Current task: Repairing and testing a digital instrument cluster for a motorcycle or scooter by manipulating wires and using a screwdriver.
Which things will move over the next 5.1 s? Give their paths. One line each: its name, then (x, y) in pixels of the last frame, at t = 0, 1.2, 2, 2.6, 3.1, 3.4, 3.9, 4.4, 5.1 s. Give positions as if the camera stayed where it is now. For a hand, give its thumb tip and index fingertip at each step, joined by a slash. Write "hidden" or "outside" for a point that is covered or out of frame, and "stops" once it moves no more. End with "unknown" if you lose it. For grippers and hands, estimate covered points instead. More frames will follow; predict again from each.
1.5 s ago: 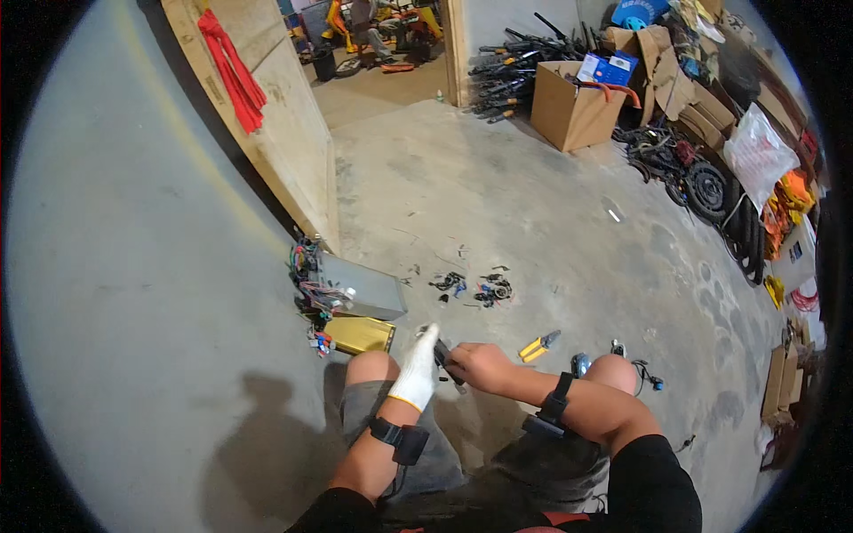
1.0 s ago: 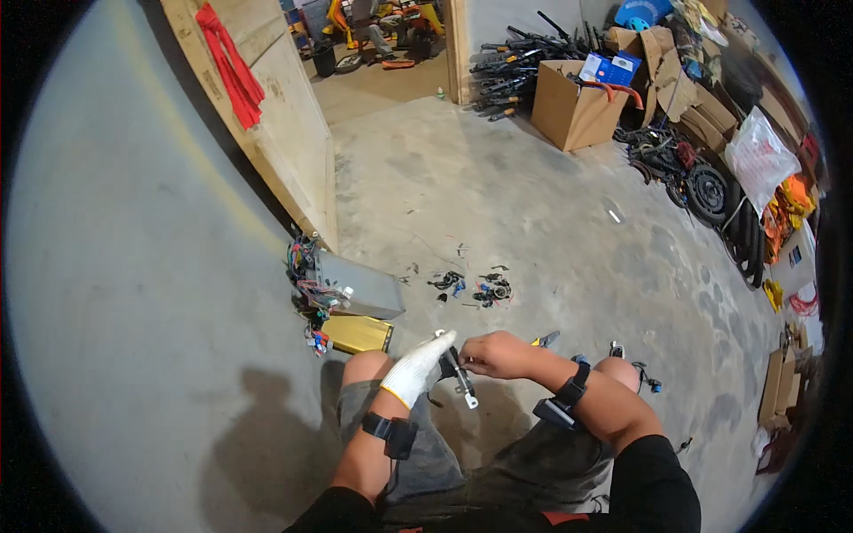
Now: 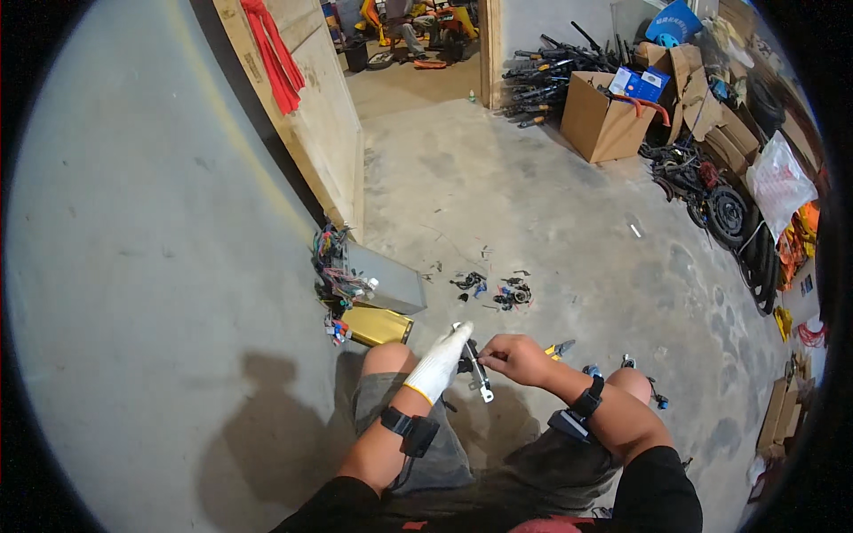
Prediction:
black and red screwdriver: hidden hidden hidden (524, 388) (502, 358) (499, 357) (501, 356) (517, 360) (539, 365)
right hand: (483, 361)/(485, 357) (486, 368)/(485, 360) (485, 367)/(488, 364) (480, 366)/(479, 364) (478, 365)/(480, 363) (480, 366)/(483, 362) (476, 365)/(478, 362) (482, 368)/(487, 365) (506, 338)/(508, 335)

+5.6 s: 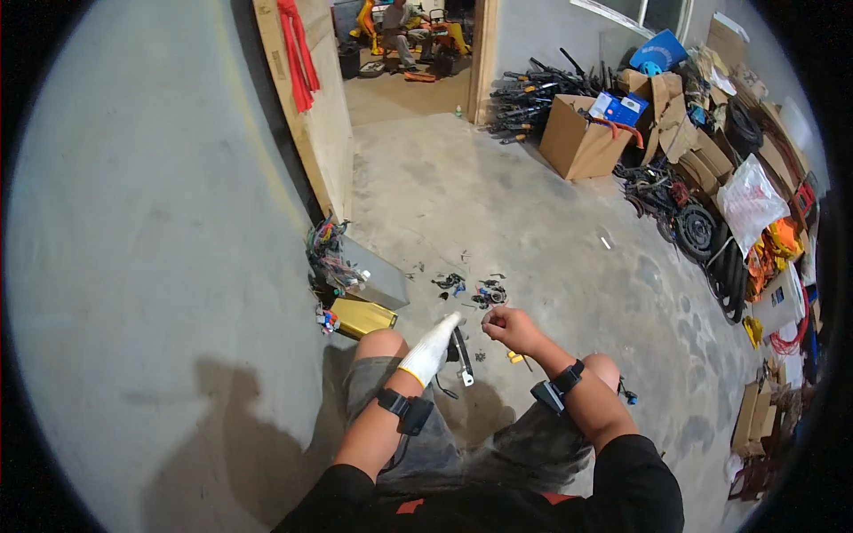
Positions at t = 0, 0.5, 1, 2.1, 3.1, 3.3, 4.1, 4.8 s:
black oval instrument cluster with metal bracket: (457, 346) (456, 344) (449, 325) (396, 293) (438, 270) (449, 286) (600, 304) (444, 206)
black and red screwdriver: (521, 356) (519, 353) (514, 333) (504, 375) (774, 212) (652, 302) (637, 374) (553, 301)
left hand: (456, 312)/(465, 322) (457, 311)/(467, 321) (430, 283)/(447, 294) (379, 238)/(399, 240) (427, 226)/(437, 240) (444, 238)/(451, 253) (608, 225)/(622, 224) (445, 179)/(460, 185)
right hand: (485, 329)/(487, 327) (481, 327)/(484, 327) (487, 305)/(487, 305) (497, 353)/(496, 355) unknown

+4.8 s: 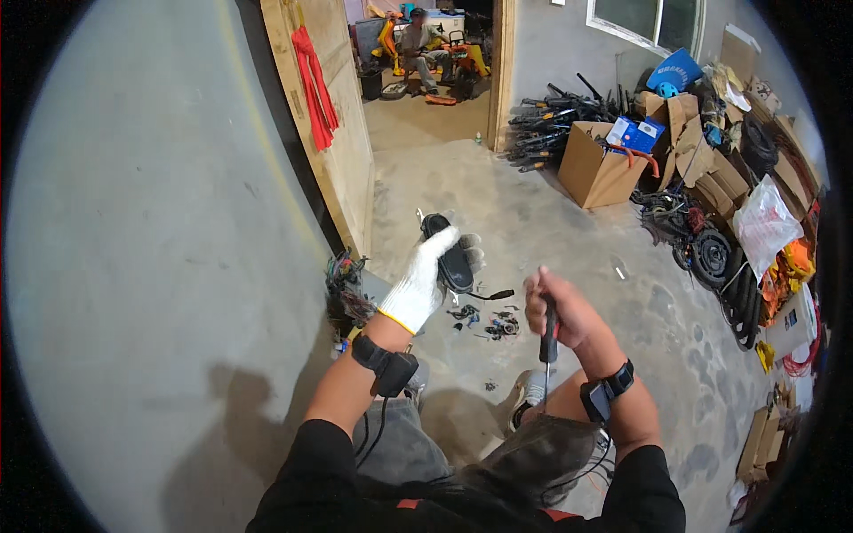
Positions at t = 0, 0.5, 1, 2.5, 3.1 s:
black oval instrument cluster with metal bracket: (450, 256) (454, 278) (462, 287) (424, 276) (426, 283)
black and red screwdriver: (548, 346) (534, 273) (535, 280) (492, 294) (494, 300)
left hand: (451, 231)/(466, 234) (447, 240)/(467, 265) (454, 243)/(472, 260) (421, 242)/(426, 258) (425, 249)/(428, 263)
right hand: (534, 276)/(519, 299) (550, 249)/(556, 239) (568, 257)/(575, 242) (523, 281)/(524, 289) (521, 296)/(521, 288)

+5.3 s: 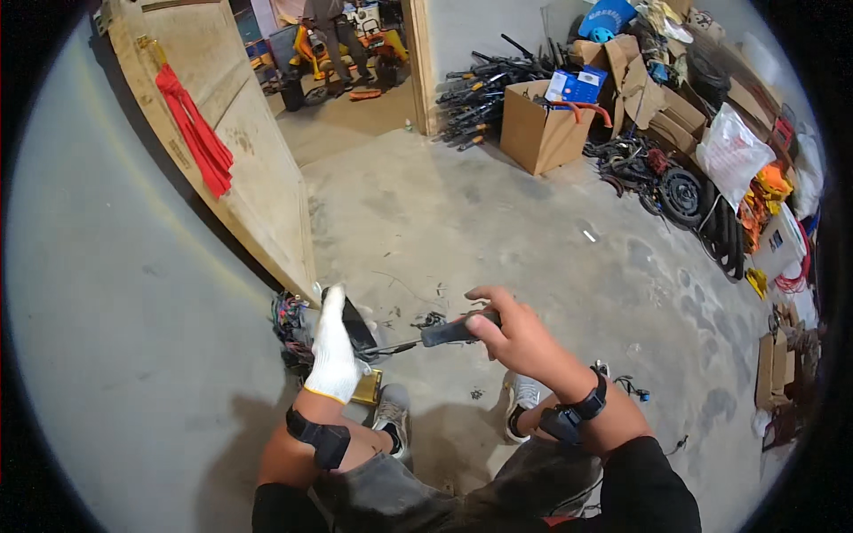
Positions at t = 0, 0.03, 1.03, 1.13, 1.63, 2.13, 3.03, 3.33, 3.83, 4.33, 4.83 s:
black oval instrument cluster with metal bracket: (355, 326) (356, 324) (364, 321) (363, 320) (360, 322) (368, 322) (373, 320) (376, 330) (373, 323) (380, 328) (384, 330)
black and red screwdriver: (440, 334) (439, 334) (442, 323) (441, 324) (438, 327) (448, 328) (451, 322) (455, 338) (467, 330) (473, 327) (505, 344)
left hand: (341, 288)/(353, 297) (340, 288)/(353, 296) (340, 284)/(355, 296) (340, 283)/(354, 295) (338, 284)/(355, 296) (348, 287)/(362, 295) (353, 281)/(365, 294) (356, 291)/(371, 304) (347, 284)/(372, 297) (354, 284)/(382, 305) (369, 290)/(384, 306)
right hand: (470, 323)/(474, 298) (468, 325)/(473, 301) (471, 310)/(473, 289) (470, 311)/(473, 290) (470, 317)/(473, 292) (477, 324)/(480, 296) (482, 321)/(485, 276) (487, 332)/(491, 293) (497, 331)/(510, 279) (503, 314)/(517, 287) (518, 279)/(517, 277)

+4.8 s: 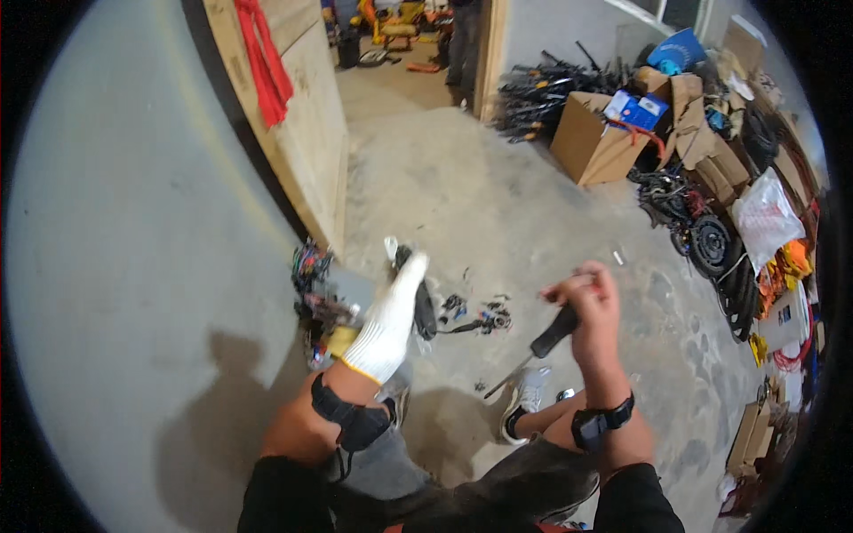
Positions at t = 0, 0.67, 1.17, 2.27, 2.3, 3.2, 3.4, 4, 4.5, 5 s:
black oval instrument cluster with metal bracket: (422, 301) (441, 285) (441, 287) (440, 286) (441, 285) (439, 298) (437, 300) (436, 303) stops
black and red screwdriver: (546, 341) (494, 376) (490, 382) (482, 383) (484, 381) hidden hidden hidden hidden hidden
left hand: (417, 256)/(427, 276) (474, 284)/(455, 261) (472, 289)/(439, 241) (476, 284)/(438, 234) (476, 285)/(438, 233) (458, 267)/(451, 270) (454, 266)/(452, 283) (447, 270)/(448, 285) (460, 276)/(452, 282) (455, 274)/(451, 284)
right hand: (574, 278)/(571, 276) (456, 319)/(454, 333) (449, 333)/(449, 343) (454, 334)/(449, 338) (454, 334)/(450, 340) (452, 349)/(455, 341) (453, 346)/(454, 340) (453, 346)/(448, 336) (455, 349)/(456, 341) (453, 350)/(454, 339)

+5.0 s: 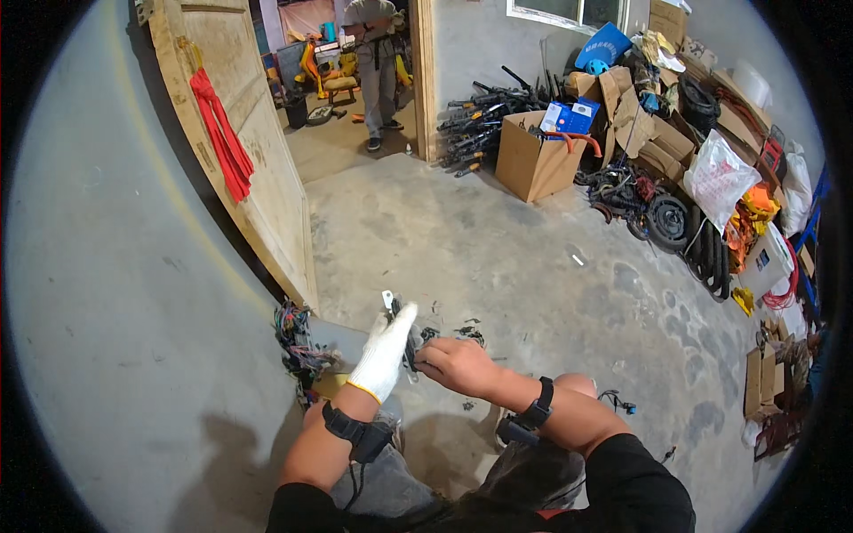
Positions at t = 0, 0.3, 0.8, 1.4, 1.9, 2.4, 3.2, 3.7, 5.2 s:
black oval instrument cluster with metal bracket: (404, 336) (403, 335) (404, 335) (404, 339) (416, 324) (414, 324) (412, 342) (428, 350) (380, 321)
black and red screwdriver: hidden hidden hidden hidden (454, 391) (459, 385) hidden hidden (482, 335)
left hand: (410, 306)/(411, 316) (408, 307)/(409, 314) (409, 304)/(410, 312) (411, 309)/(411, 316) (434, 316)/(395, 288) (435, 317)/(394, 282) (420, 311)/(417, 314) (441, 318)/(444, 334) (354, 281)/(373, 290)
right hand: (422, 370)/(421, 360) (421, 370)/(420, 361) (423, 367)/(422, 359) (424, 373)/(423, 363) (432, 355)/(429, 358) (425, 351)/(427, 358) (428, 370)/(431, 363) (437, 379)/(433, 372) (473, 298)/(475, 303)

